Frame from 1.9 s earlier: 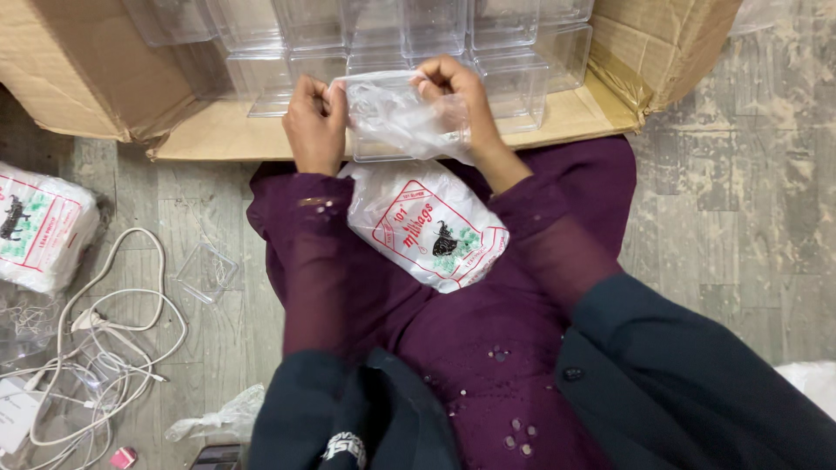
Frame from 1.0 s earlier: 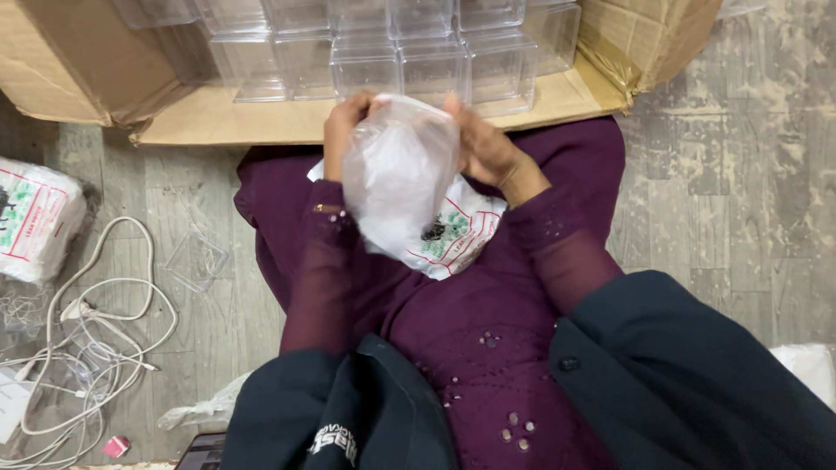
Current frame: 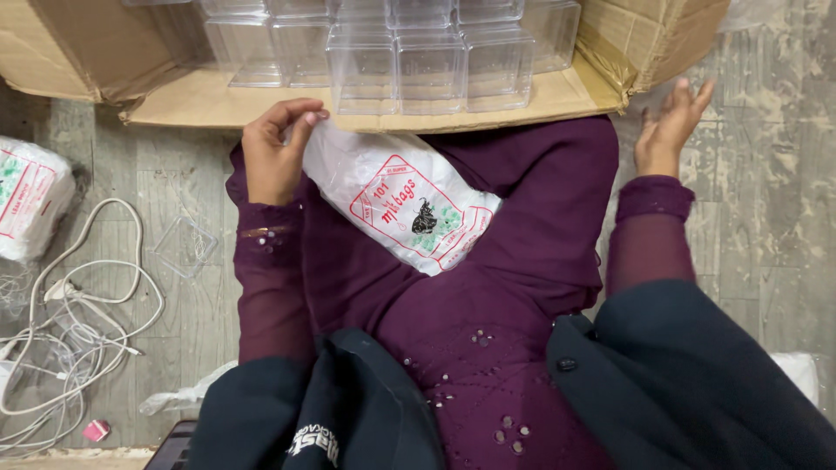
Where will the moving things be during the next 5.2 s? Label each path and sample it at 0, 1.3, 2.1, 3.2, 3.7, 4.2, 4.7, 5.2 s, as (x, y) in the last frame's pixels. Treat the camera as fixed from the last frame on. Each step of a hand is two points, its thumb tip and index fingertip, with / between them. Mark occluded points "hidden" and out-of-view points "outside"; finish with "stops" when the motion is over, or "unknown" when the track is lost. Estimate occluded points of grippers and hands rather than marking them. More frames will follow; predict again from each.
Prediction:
thin clear plastic bag: (320, 137) (393, 103) (503, 106) (494, 188) (642, 147) (717, 77) stops
clear plastic box: hidden hidden hidden (491, 216) (640, 146) (710, 70) stops
thin clear plastic bag: hidden hidden hidden hidden (309, 148) (421, 107) (387, 119) (393, 122)
left hand: (312, 116)/(317, 103) (385, 75)/(395, 74) (460, 40)/(440, 51) (514, 77)/(501, 84) (310, 142)/(288, 135) (398, 127)/(408, 120) (378, 91)/(365, 95) (370, 89)/(378, 93)
right hand: (689, 75)/(721, 71) (418, 96)/(411, 89) (547, 28)/(537, 16) (520, 140)/(492, 144) (704, 153)/(687, 154) (512, 96)/(497, 58) (419, 121)/(425, 112) (426, 93)/(409, 85)

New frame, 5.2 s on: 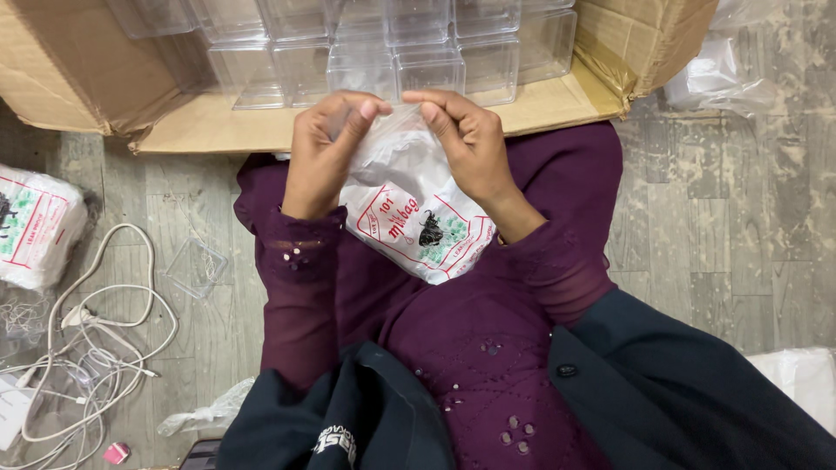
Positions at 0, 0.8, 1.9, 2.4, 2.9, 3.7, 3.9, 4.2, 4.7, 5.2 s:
thin clear plastic bag: (396, 144) (393, 139) (462, 195) (697, 152) (758, 26) (815, 8) stops
clear plastic box: hidden hidden (474, 210) (702, 151) (770, 22) (820, 4) stops
thin clear plastic bag: hidden hidden hidden (437, 191) (426, 192) (434, 167) (430, 171) (410, 189) (376, 119) (388, 143)
clear plastic box: hidden hidden hidden hidden hidden (361, 94) (361, 94) (361, 94) (371, 109) (390, 138)
left hand: (371, 108)/(379, 111) (358, 85)/(342, 92) (462, 100)/(455, 100) (450, 121)/(460, 127) (428, 135)/(441, 130) (421, 108)/(435, 110) (420, 122)/(427, 117) (368, 131)/(383, 145) (320, 74)/(308, 78) (352, 117)/(357, 120)
right hand: (426, 108)/(409, 101) (439, 71)/(433, 66) (502, 134)/(467, 150) (731, 181)/(724, 173) (768, 42)/(736, 43) (440, 139)/(441, 120) (450, 131)/(444, 133) (437, 148)/(430, 168) (402, 66)/(390, 56) (431, 105)/(428, 104)

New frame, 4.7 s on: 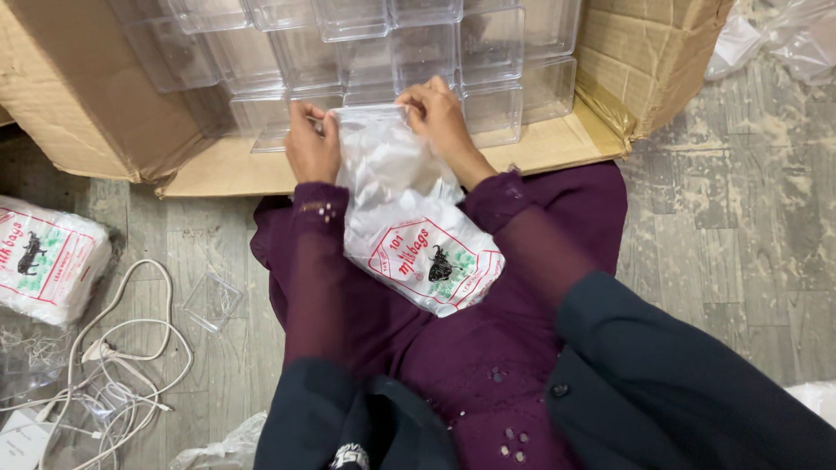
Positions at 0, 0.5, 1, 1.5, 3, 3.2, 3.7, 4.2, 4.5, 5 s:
thin clear plastic bag: (385, 154) (397, 176) (411, 232) (688, 183) hidden hidden hidden hidden hidden hidden
clear plastic box: (381, 146) (399, 172) (414, 246) (693, 184) hidden hidden hidden hidden hidden hidden
thin clear plastic bag: hidden hidden hidden (377, 169) (398, 222) (388, 227) (340, 225) (373, 225) (434, 234) (432, 247)
clear plastic box: hidden hidden hidden (363, 118) (392, 150) (378, 163) (309, 175) (364, 177) (397, 179) (427, 172)
clear plastic lid: hidden hidden hidden hidden hidden hidden hidden (446, 166) (429, 169) (453, 171)
clear plastic box: (492, 115) (492, 115) (492, 115) (492, 115) (458, 128) (444, 127) stops
left hand: (333, 114)/(321, 117) (362, 152)/(368, 155) (408, 124)/(404, 127) (357, 138)/(330, 119) (365, 149)/(354, 152) (344, 171)/(332, 172) (277, 198)/(278, 179) (329, 184)/(347, 177) (356, 163)/(388, 167) (404, 160)/(426, 145)
right hand: (410, 105)/(399, 97) (438, 140)/(435, 139) (420, 183)/(397, 173) (745, 192)/(730, 184) (466, 132)/(486, 99) (457, 133)/(475, 104) (431, 215)/(425, 193) (473, 149)/(474, 118) (429, 192)/(443, 138) (445, 229)/(459, 114)

